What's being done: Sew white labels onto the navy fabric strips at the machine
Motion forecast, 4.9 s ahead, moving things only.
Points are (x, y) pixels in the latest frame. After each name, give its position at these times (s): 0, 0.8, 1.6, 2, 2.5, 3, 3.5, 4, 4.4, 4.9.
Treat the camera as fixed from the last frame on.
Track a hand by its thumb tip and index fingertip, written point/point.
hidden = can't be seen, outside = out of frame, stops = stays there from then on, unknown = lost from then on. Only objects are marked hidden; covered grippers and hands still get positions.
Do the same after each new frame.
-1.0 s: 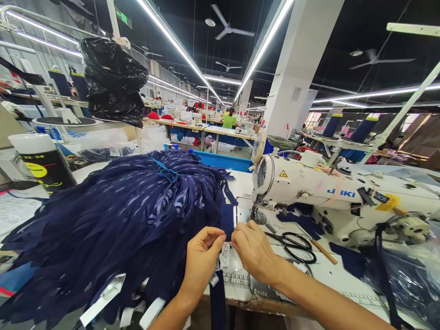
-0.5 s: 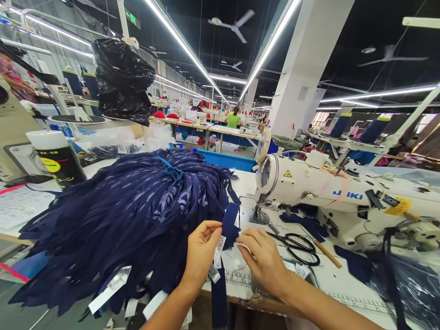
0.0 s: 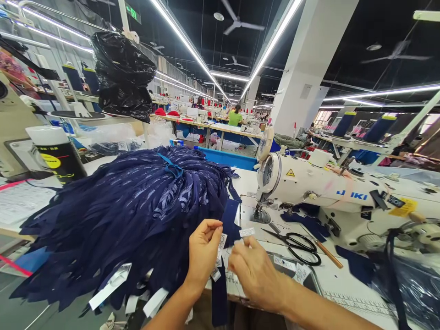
left hand: (224, 228)/(222, 227) (230, 233)/(233, 236) (228, 235)/(229, 242) (228, 232)/(228, 237) (229, 235)/(228, 244) (227, 231)/(229, 233) (225, 230)/(227, 231) (226, 230)/(228, 231) (222, 228)/(223, 236) (228, 231)/(228, 237)
right hand: (234, 256)/(233, 269) (238, 230)/(237, 237) (237, 230)/(237, 244) (243, 226)/(240, 232) (235, 229)/(235, 243) (239, 229)/(235, 232) (216, 292)/(227, 300) (230, 231)/(228, 232) (227, 277)/(230, 290) (231, 233)/(231, 237)

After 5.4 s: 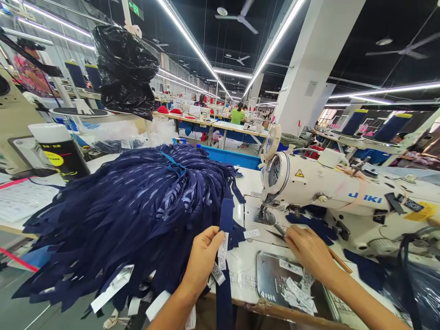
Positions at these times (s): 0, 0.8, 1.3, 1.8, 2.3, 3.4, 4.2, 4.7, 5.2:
black scissors: (290, 241) (292, 245) (264, 242) (265, 258) (264, 242) (304, 246) (312, 252) stops
right hand: (289, 237)/(291, 246) (291, 249)/(295, 243) (261, 245)/(269, 244) (265, 264)/(272, 261) (263, 245)/(270, 244) (312, 247)/(311, 247) (243, 232)/(240, 247) (245, 224)/(242, 232) (239, 232)/(238, 247)

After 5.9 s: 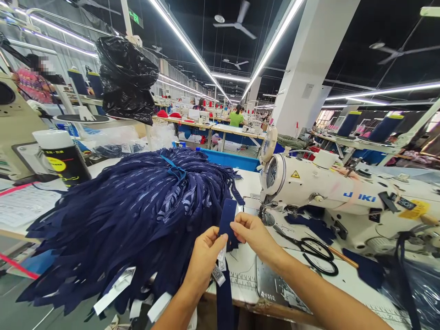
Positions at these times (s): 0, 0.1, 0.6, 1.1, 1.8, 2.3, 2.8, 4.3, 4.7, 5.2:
navy fabric strip with white label: (225, 238) (225, 239) (225, 240) (223, 238) (222, 242) (215, 242) (217, 250) (224, 229) (224, 226) (219, 225)
black scissors: (310, 251) (310, 251) (310, 251) (310, 251) (310, 251) (310, 251) (310, 251) (260, 231) (257, 230) (257, 227)
left hand: (231, 236)/(230, 239) (232, 237)/(230, 237) (231, 239)/(233, 236) (227, 228)/(224, 244) (223, 232)/(219, 243) (216, 232)/(215, 242) (219, 238)/(218, 249) (228, 220)/(226, 234) (227, 218)/(231, 227) (222, 218)/(225, 228)
right hand: (230, 225)/(238, 230) (229, 224)/(236, 231) (230, 224)/(236, 232) (228, 226)/(236, 235) (229, 235)/(229, 232) (230, 250)/(230, 259) (236, 242)/(235, 254) (257, 235)/(267, 236) (255, 234)/(266, 235) (254, 231)/(264, 233)

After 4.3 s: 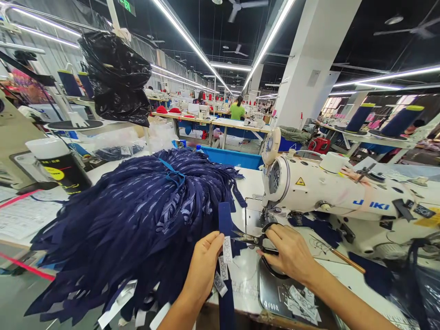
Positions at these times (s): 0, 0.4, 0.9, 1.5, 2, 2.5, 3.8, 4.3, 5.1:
navy fabric strip with white label: (225, 243) (225, 240) (220, 238) (218, 266) hidden hidden hidden hidden hidden
black scissors: (263, 243) (260, 241) (260, 238) (265, 267) (321, 255) (324, 254) (327, 253) (328, 255) (323, 261)
large tied bundle of navy fabric strips: (137, 227) (137, 227) (137, 227) (137, 227) (139, 212) (131, 209) (121, 234) stops
small bunch of labeled navy strips: hidden hidden hidden hidden hidden hidden (238, 226) (234, 231) (215, 237)
left hand: (229, 234)/(227, 248) (228, 231)/(233, 240) (223, 231)/(226, 240) (202, 240)/(224, 259) (238, 183)/(240, 184) (206, 217)/(202, 222) (238, 232)/(235, 238) (225, 270)/(235, 258) (221, 234)/(225, 235)
right hand: (260, 245)/(270, 246) (257, 244)/(269, 244) (257, 241)/(267, 242) (269, 266)/(274, 264) (323, 258)/(324, 262) (324, 255)/(324, 255) (328, 258)/(334, 264) (327, 261)/(335, 266) (323, 270)/(324, 263)

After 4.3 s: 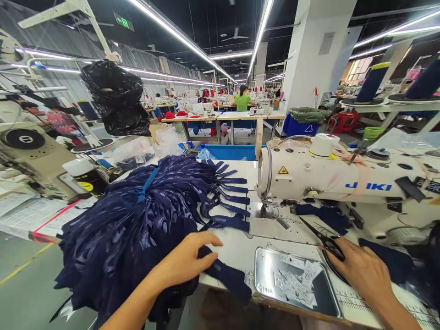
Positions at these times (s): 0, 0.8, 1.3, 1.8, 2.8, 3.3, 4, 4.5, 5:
black scissors: (326, 242) (317, 248) (237, 249) (230, 238) (232, 229) (226, 230) (225, 233) (227, 235) (236, 238)
small bunch of labeled navy strips: (223, 224) (202, 230) (199, 229) (199, 225) (194, 228) stops
left hand: (213, 258)/(224, 247) (208, 227)/(214, 228) (207, 226)/(211, 231) (206, 223)/(210, 217) (194, 224)/(197, 218) (199, 221)/(201, 214) (204, 221)/(202, 230) stops
right hand: (325, 248)/(337, 253) (317, 257)/(321, 250) (232, 239)/(234, 267) (219, 227)/(225, 251) (220, 219)/(227, 240) (215, 220)/(222, 240) (213, 225)/(221, 244) (215, 226)/(223, 244) (225, 230)/(232, 248)

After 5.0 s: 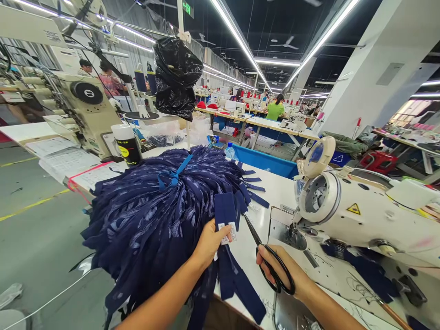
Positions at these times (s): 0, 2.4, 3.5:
black scissors: (267, 257) (368, 299) (356, 290)
small bunch of labeled navy strips: (226, 231) (235, 252) (239, 256)
left hand: (234, 225)/(230, 235) (240, 239)/(237, 221) (243, 236)/(241, 233)
right hand: (258, 244)/(258, 265) (375, 315)/(380, 313) (357, 304)/(357, 293)

